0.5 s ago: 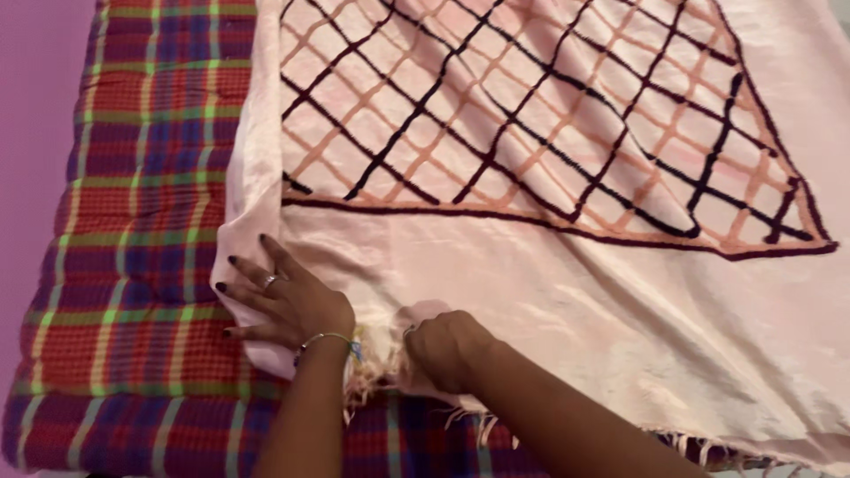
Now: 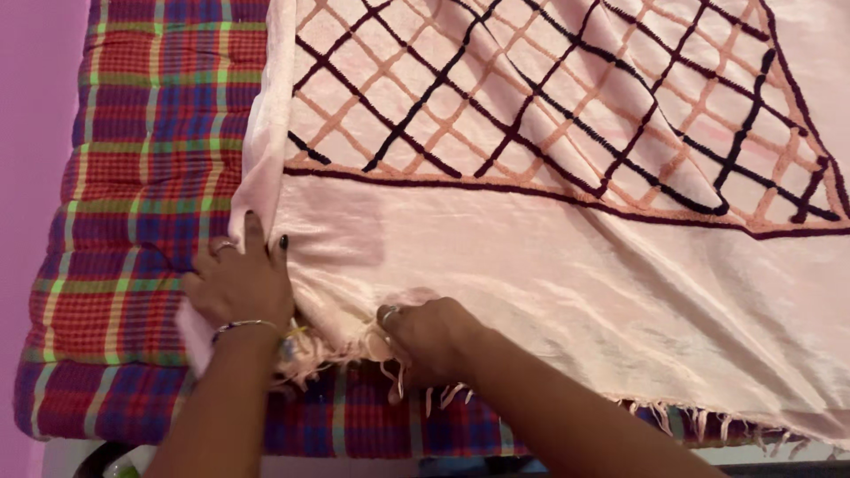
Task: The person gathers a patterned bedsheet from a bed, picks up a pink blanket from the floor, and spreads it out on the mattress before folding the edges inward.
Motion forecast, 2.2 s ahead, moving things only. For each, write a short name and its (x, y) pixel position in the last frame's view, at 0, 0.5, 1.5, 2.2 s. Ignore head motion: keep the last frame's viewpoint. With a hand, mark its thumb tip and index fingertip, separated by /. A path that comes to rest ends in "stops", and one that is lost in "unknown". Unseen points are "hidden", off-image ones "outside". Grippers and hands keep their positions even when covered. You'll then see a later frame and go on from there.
pink satin blanket with lattice pattern: (545, 173) (528, 179) (488, 217) (464, 220)
left hand: (275, 245)/(243, 213) (183, 296)/(190, 236) (502, 258)/(500, 234) (572, 296)/(570, 290)
right hand: (403, 388)/(396, 330) (415, 385)/(400, 376) (519, 275)/(515, 268) (602, 313)/(591, 302)

